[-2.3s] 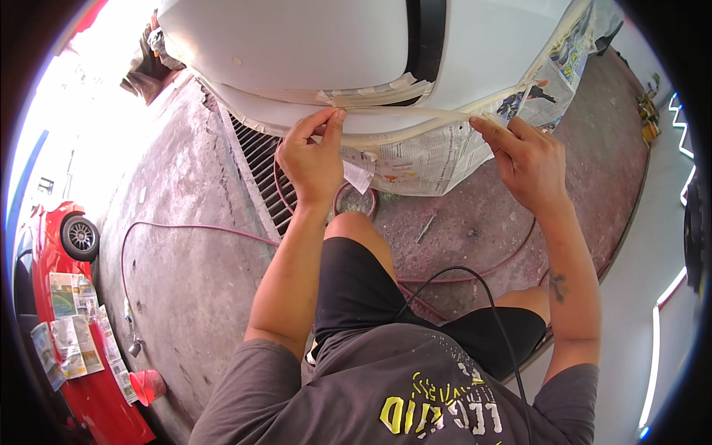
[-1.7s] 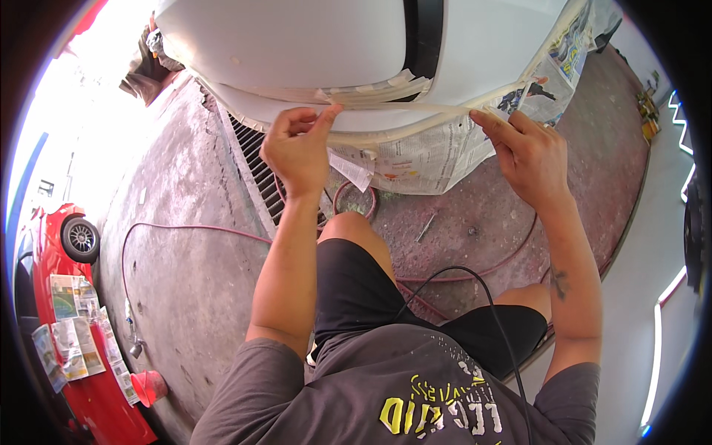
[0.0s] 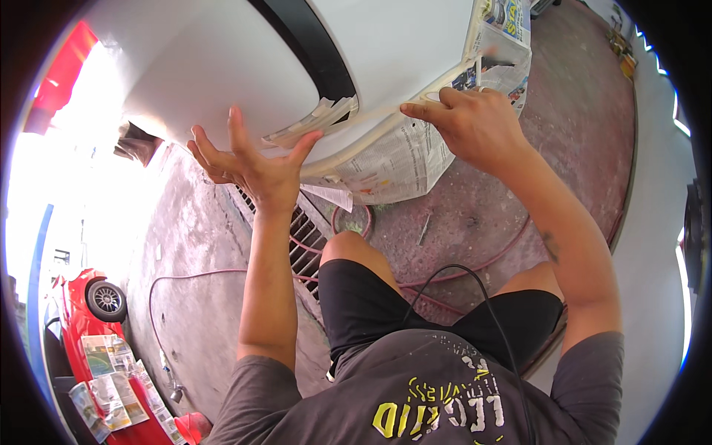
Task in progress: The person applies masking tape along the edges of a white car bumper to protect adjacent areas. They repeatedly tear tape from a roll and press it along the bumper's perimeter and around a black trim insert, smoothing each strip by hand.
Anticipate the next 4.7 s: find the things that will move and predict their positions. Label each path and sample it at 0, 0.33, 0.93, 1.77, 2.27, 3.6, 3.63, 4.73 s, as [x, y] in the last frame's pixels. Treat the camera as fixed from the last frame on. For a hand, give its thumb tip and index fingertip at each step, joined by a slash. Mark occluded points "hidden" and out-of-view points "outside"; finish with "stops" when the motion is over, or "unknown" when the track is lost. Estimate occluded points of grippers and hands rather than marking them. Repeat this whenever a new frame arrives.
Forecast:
roll of beige masking tape: hidden hidden hidden hidden [494, 207] [452, 195] [451, 195] [436, 214]
long masking tape strip: [362, 118] [363, 110] [368, 100] hidden hidden hidden hidden hidden
left hand: [319, 133]/[237, 104] [324, 130]/[238, 99] [342, 120]/[267, 83] [337, 114]/[326, 61] [328, 123]/[286, 78] [378, 199]/[375, 188] [383, 198]/[379, 185] [402, 201]/[404, 203]
right hand: [437, 113]/[409, 105] [432, 102]/[402, 94] [428, 96]/[394, 88] [501, 74]/[474, 55] [497, 199]/[492, 192] [458, 197]/[461, 156] [457, 197]/[460, 155] [447, 223]/[450, 166]

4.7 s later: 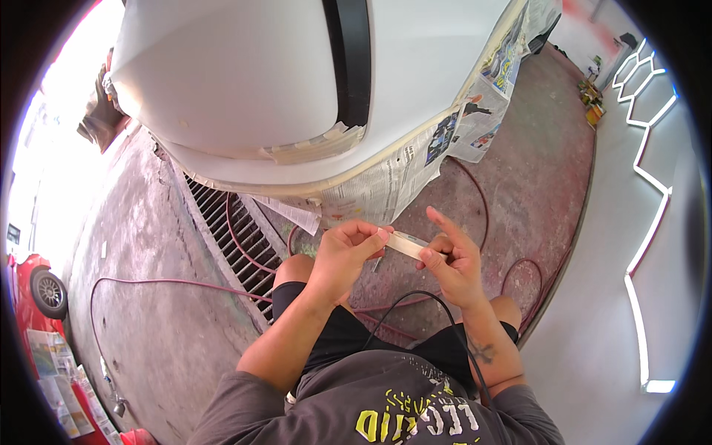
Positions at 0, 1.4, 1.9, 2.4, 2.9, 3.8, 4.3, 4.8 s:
roll of beige masking tape: [414, 247] [442, 180] [449, 183] [435, 141] [416, 135] [414, 134] [411, 135] [413, 146]
short masking tape piece: hidden [417, 180] [419, 173] [394, 128] [372, 121] [369, 117] stops
left hand: [383, 233]/[383, 234] [382, 229]/[407, 191] [379, 225]/[408, 187] [326, 278]/[316, 251] stops
right hand: [424, 256]/[432, 204] [418, 181]/[413, 188] [419, 178]/[414, 187] [390, 136]/[393, 138] [371, 128]/[374, 129] [368, 125]/[371, 126] [362, 128]/[367, 125] [352, 148]/[358, 137]

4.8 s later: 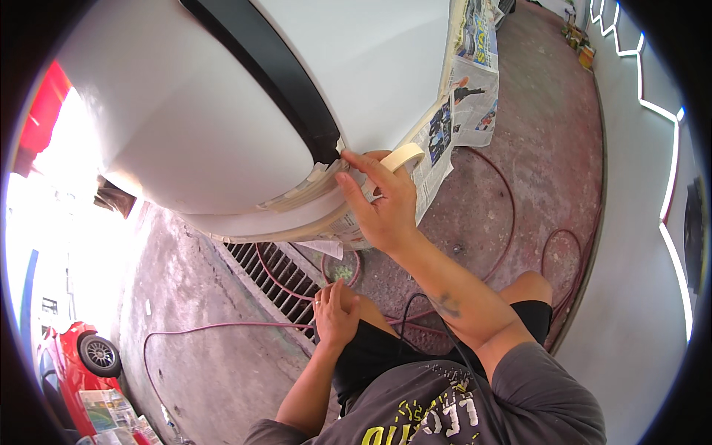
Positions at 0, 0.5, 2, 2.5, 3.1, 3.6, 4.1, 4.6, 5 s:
roll of beige masking tape: [402, 160] [476, 228] [501, 219] [476, 229] [451, 238] [431, 213] [423, 223] [422, 235] [430, 229]
left hand: [355, 300]/[341, 280] [326, 176]/[249, 158] [300, 144]/[227, 102] [321, 194]/[272, 164] [331, 162]/[276, 139] [418, 251]/[408, 218] [416, 260]/[399, 223] [400, 245]/[392, 234] [391, 243]/[389, 244]
right hand: [342, 180]/[345, 166] [451, 234]/[452, 222] [475, 221]/[475, 207] [468, 229]/[473, 209] [447, 248]/[449, 228] [430, 253]/[424, 228] [420, 264]/[409, 241] [424, 272]/[408, 241] [433, 237]/[426, 186]

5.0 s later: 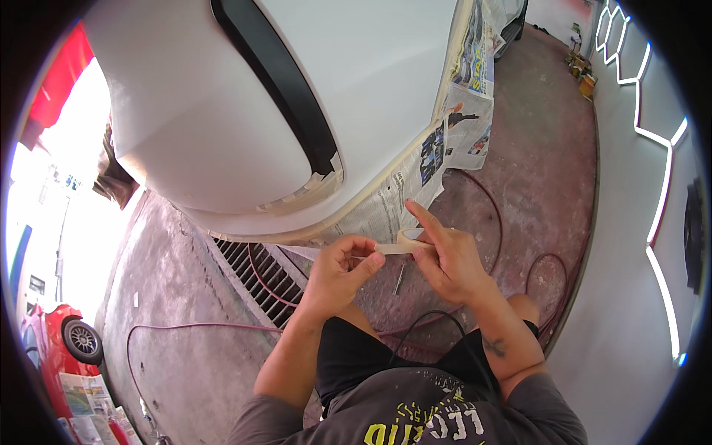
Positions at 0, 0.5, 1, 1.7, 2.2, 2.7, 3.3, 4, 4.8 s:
roll of beige masking tape: [413, 241] [488, 183] [426, 172] [394, 121] [386, 114] [388, 119] [392, 120] [393, 122] [394, 142]
medium masking tape strip: [392, 249] [351, 207] [382, 186] [342, 144] [333, 134] [329, 130] [332, 132] [333, 131] [335, 141]
left hand: [377, 253]/[375, 254] [346, 228]/[337, 216] [379, 239]/[374, 201] [258, 160]/[257, 151] [317, 90]/[327, 75] [319, 86]/[323, 77] [324, 117]/[326, 111] [330, 115]/[325, 116] [326, 115]/[322, 116]
right hand: [416, 249]/[412, 202] [493, 173]/[493, 168] [382, 180]/[383, 186] [347, 149]/[350, 143] [340, 144]/[343, 140] [336, 143]/[341, 142] [335, 142]/[342, 137] [336, 143]/[342, 135] [342, 157]/[346, 155]

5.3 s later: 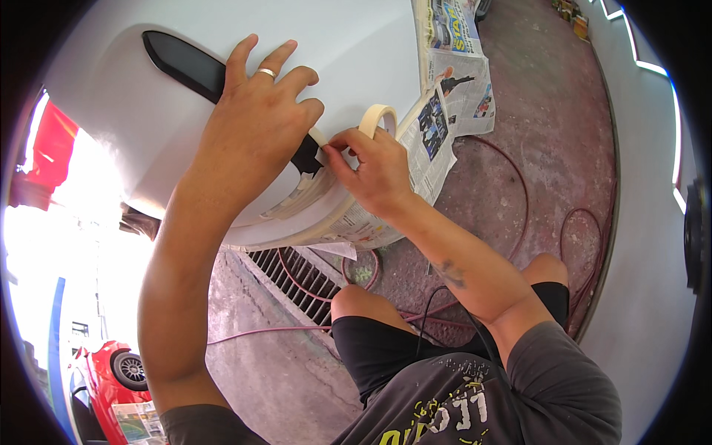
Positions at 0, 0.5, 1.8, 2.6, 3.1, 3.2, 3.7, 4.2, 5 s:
roll of beige masking tape: [378, 123] [374, 126] [369, 131] [478, 211] [480, 207] [480, 207] [486, 204] [487, 201] [491, 199]
medium masking tape strip: [317, 137] [313, 139] [309, 143] [321, 155] [310, 143] stops
left hand: [298, 116]/[296, 116] [292, 121]/[287, 123] [283, 127]/[280, 132] [297, 145]/[309, 136] [288, 157]/[304, 138] [284, 160]/[302, 139] [290, 187]/[309, 159] [289, 170]/[287, 134] [297, 156]/[294, 134]
right hand: [328, 149]/[335, 145] [324, 155]/[332, 150] [318, 164]/[328, 158] [449, 226]/[453, 221] [451, 223]/[455, 218] [451, 221]/[454, 217] [458, 216]/[460, 212] [459, 213]/[462, 210] [462, 209]/[464, 206]

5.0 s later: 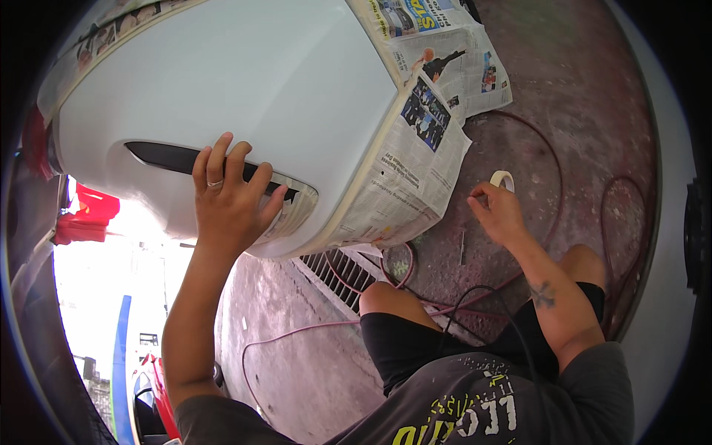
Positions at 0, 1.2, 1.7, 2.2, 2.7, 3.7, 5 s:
roll of beige masking tape: [502, 184] [372, 228] [383, 236] [402, 262] [367, 243] [373, 157] [304, 177]
small masking tape piece: hidden hidden hidden hidden hidden [305, 218] [305, 191]
left hand: [276, 188]/[265, 173] [351, 263]/[336, 253] [385, 266]/[362, 245] [386, 269]/[382, 262] [373, 249]/[373, 248] [299, 242]/[309, 220] [469, 250]/[472, 240]
right hand: [470, 199]/[474, 195] [381, 262]/[366, 224] [392, 267]/[376, 239] [406, 273]/[391, 241] [368, 244]/[355, 223] [356, 196]/[362, 186] [300, 196]/[315, 192]

